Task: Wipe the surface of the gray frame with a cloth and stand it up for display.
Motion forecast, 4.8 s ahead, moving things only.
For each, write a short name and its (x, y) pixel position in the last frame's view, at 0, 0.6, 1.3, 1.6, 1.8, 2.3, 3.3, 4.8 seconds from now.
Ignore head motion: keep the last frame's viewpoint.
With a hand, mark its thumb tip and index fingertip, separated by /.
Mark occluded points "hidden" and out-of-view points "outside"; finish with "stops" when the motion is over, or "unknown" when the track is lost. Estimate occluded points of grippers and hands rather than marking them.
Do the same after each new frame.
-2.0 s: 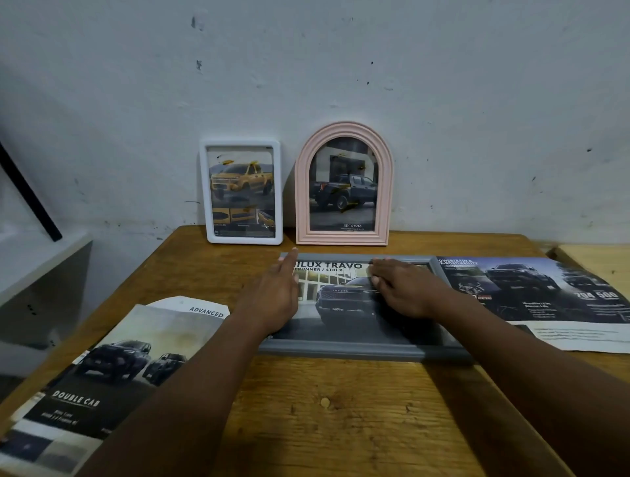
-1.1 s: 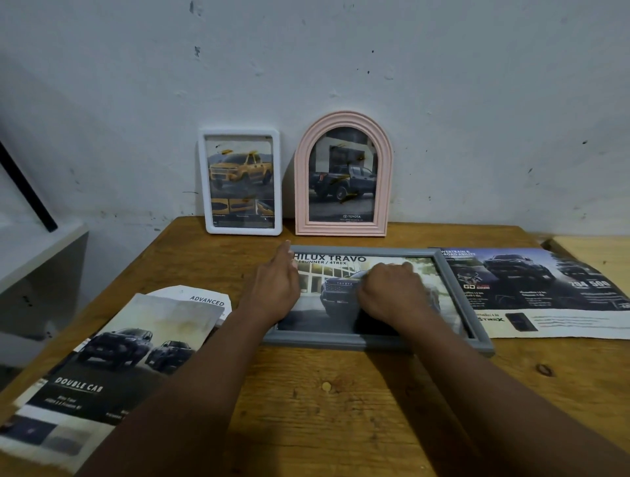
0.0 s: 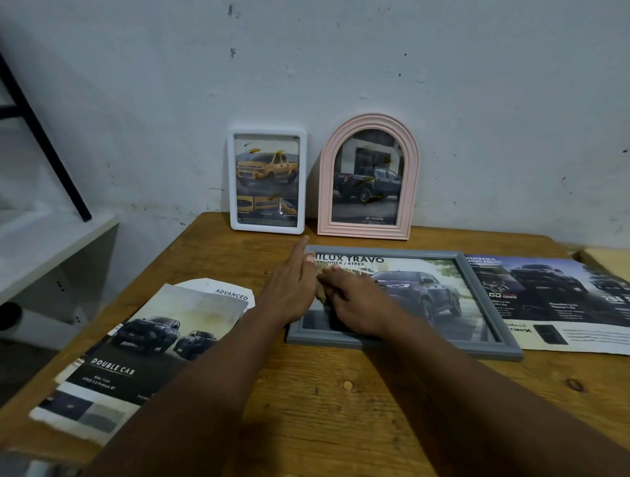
tan cloth: (322, 286) (369, 296) (447, 294) (429, 314) (373, 318) (318, 321) (441, 326) (490, 357)
left hand: (310, 251)/(307, 233) (312, 252)/(309, 240) (316, 254)/(312, 241) (315, 253)/(313, 245) (312, 251)/(313, 248) (311, 251)/(314, 249) (341, 263)/(324, 240) (445, 284)/(432, 256)
right hand: (332, 288)/(320, 278) (382, 313)/(372, 283) (418, 307)/(442, 285) (388, 318)/(411, 315) (332, 344)/(340, 317) (314, 349)/(316, 305) (462, 318)/(454, 322) (502, 374)/(492, 331)

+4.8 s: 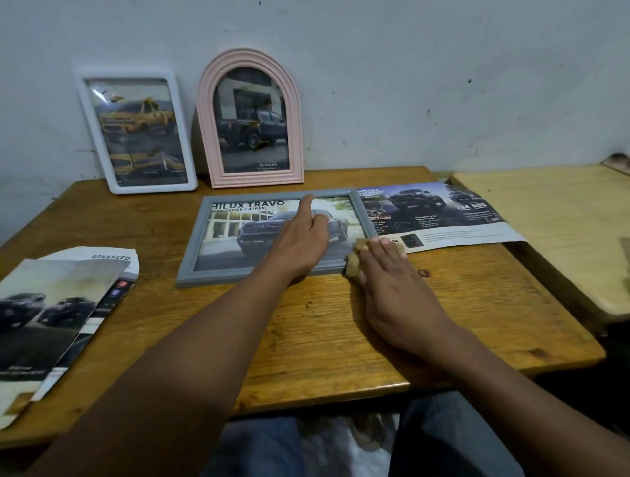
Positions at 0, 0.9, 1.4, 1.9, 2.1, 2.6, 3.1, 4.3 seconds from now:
tan cloth: (358, 264) (347, 288) (268, 281) (233, 267) (223, 248) (233, 212) (231, 221) (212, 203)
left hand: (322, 211)/(313, 189) (330, 274)/(335, 240) (238, 274)/(228, 243) (213, 267)/(202, 241) (204, 248)/(196, 239) (222, 215)/(211, 195) (223, 228)/(204, 199) (202, 212)/(182, 176)
right hand: (364, 274)/(361, 243) (351, 228)/(357, 210) (348, 231)/(353, 212) (350, 232)/(354, 215) (350, 233)/(353, 215) (351, 235)/(352, 215) (363, 253)/(353, 212) (270, 213)/(259, 187)

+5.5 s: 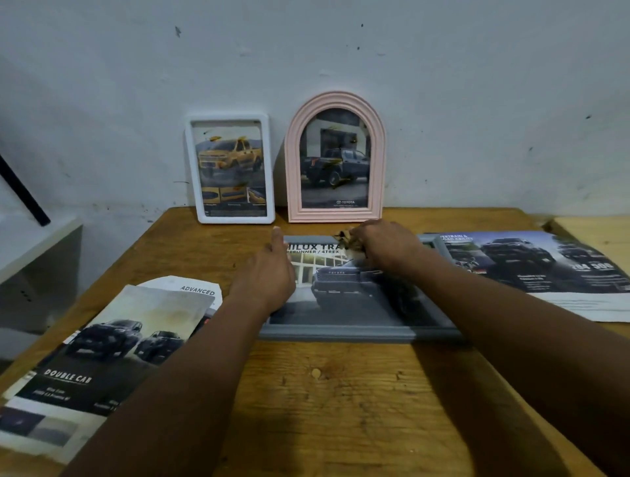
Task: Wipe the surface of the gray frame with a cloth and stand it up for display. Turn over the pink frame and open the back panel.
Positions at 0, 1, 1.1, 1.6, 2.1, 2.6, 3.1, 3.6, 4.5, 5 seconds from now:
gray rectangular picture frame: (360, 285) (360, 280) (358, 279) (358, 282) (367, 204) (474, 141) (481, 157) (473, 161) (478, 163) (478, 163)
tan cloth: (348, 241) (501, 306) (520, 358) (487, 334) stops
pink arched picture frame: (336, 158) (336, 158) (336, 158) (336, 158) (336, 158) (336, 158) (336, 158) (336, 158) (336, 159) (357, 201)
arched truck picture with white back: (336, 158) (336, 158) (336, 158) (336, 158) (336, 158) (336, 158) (336, 158) (336, 158) (336, 159) (357, 196)
left hand: (287, 254)/(276, 222) (309, 259)/(291, 226) (305, 260)/(283, 231) (302, 257)/(281, 242) (303, 195)/(268, 160) (426, 150)/(393, 101) (445, 159)/(422, 127) (442, 168)/(417, 137) (322, 171)/(296, 148) (315, 191)/(299, 186)
right hand: (360, 251)/(351, 234) (528, 302)/(503, 303) (524, 342)/(498, 334) (431, 266)/(453, 271) (466, 202)/(485, 193) (583, 144)/(605, 136) (562, 163)/(579, 155) (541, 169)/(563, 152) (374, 174)/(383, 160) (413, 189)/(424, 171)

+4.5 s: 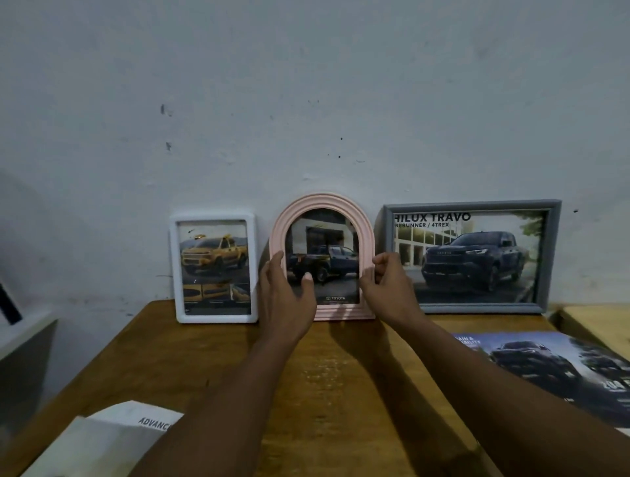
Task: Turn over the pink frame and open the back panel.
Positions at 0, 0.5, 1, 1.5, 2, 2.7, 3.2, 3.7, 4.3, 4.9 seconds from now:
pink arched picture frame: (323, 257) (343, 320) (421, 420) (342, 433) (342, 439) (348, 437) (352, 440) (354, 439) (353, 440) (361, 432)
brown arched back panel: hidden hidden hidden (342, 452) (342, 458) (346, 454) (346, 453) (349, 450) (352, 457) (355, 438)
arched truck picture with white back: (323, 257) (343, 317) (414, 410) hidden hidden hidden hidden hidden hidden hidden
left hand: (307, 272)/(280, 248) (294, 309)/(278, 300) (326, 304)/(321, 303) (288, 319)/(289, 335) (296, 389)/(279, 372) (308, 376)/(291, 350) (297, 369)/(285, 353) (310, 391)/(283, 346) (307, 387)/(287, 346) (311, 369)/(280, 331)
right hand: (362, 275)/(371, 259) (402, 306)/(413, 286) (418, 321)/(418, 275) (364, 381)/(371, 355) (357, 407)/(365, 371) (317, 371)/(325, 335) (305, 345)/(320, 334) (317, 333)/(330, 323) (334, 350)/(357, 332) (320, 323)/(347, 303)

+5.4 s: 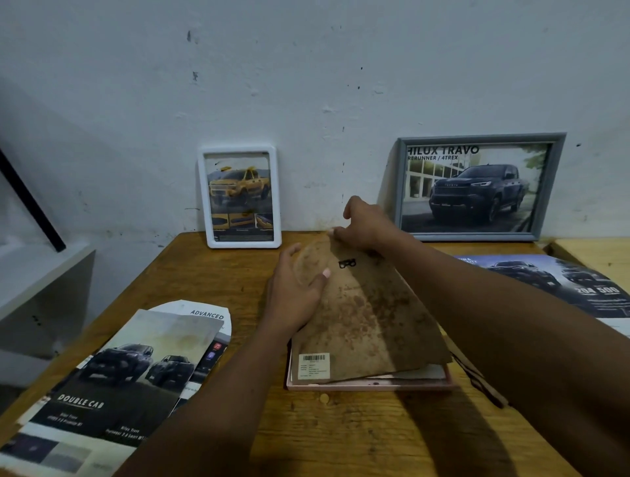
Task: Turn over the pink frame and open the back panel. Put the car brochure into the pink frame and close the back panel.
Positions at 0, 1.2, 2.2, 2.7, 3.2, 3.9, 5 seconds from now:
brown arched back panel: (362, 310) (500, 261) (529, 299) (463, 303) stops
arched truck picture with white back: hidden (339, 313) (339, 313) (336, 323) (337, 316) (545, 283) (470, 288)
left hand: (327, 266)/(301, 241) (467, 261)/(451, 230) (437, 283)/(425, 254) (323, 288)/(312, 262) (319, 280)/(305, 254) (467, 264)/(474, 251) (373, 269)/(369, 248)
right hand: (329, 230)/(347, 215) (520, 226)/(513, 221) (442, 276)/(436, 262) (339, 299)/(352, 266) (350, 264)/(352, 235) (536, 228)/(539, 210) (399, 259)/(395, 242)

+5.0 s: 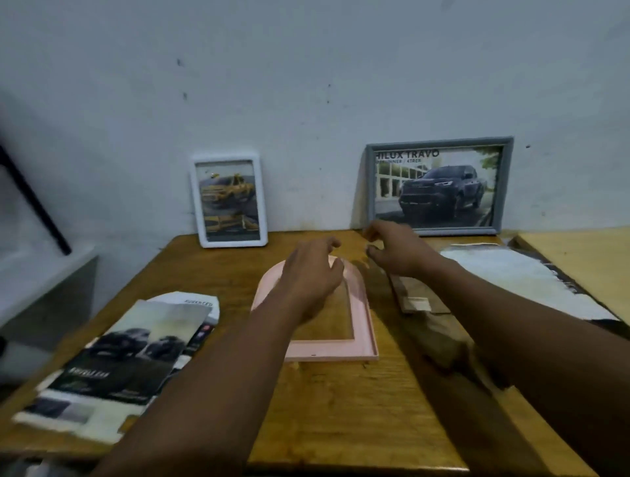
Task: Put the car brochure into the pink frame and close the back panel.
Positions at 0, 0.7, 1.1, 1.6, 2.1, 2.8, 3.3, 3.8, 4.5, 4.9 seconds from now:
brown arched back panel: (417, 293) (417, 293) (417, 293) (417, 293) (417, 293) (417, 293) (417, 293) (417, 293) (417, 293) (431, 272)
arch-cut ADVANCED car brochure: (197, 309) (197, 309) (193, 319) (186, 316) (205, 308) (292, 282) (308, 305) (298, 311) stops
DOUBLE CAB car brochure: (118, 364) (118, 364) (134, 359) (135, 360) (144, 350) stops
left hand: (341, 258)/(339, 241) (170, 322)/(165, 303) (169, 317)/(163, 298) (168, 316)/(160, 294) (168, 315)/(161, 295) (264, 281)/(259, 256) (272, 293)/(273, 275) (271, 292)/(276, 276) (401, 279)/(389, 261) (414, 271)/(395, 251)
right hand: (363, 249)/(361, 235) (205, 319)/(195, 284) (202, 324)/(190, 289) (191, 320)/(185, 279) (219, 266)/(210, 235) (319, 237)/(303, 211) (328, 283)/(323, 259) (317, 299)/(325, 268) (448, 276)/(456, 264) (444, 278)/(453, 265)

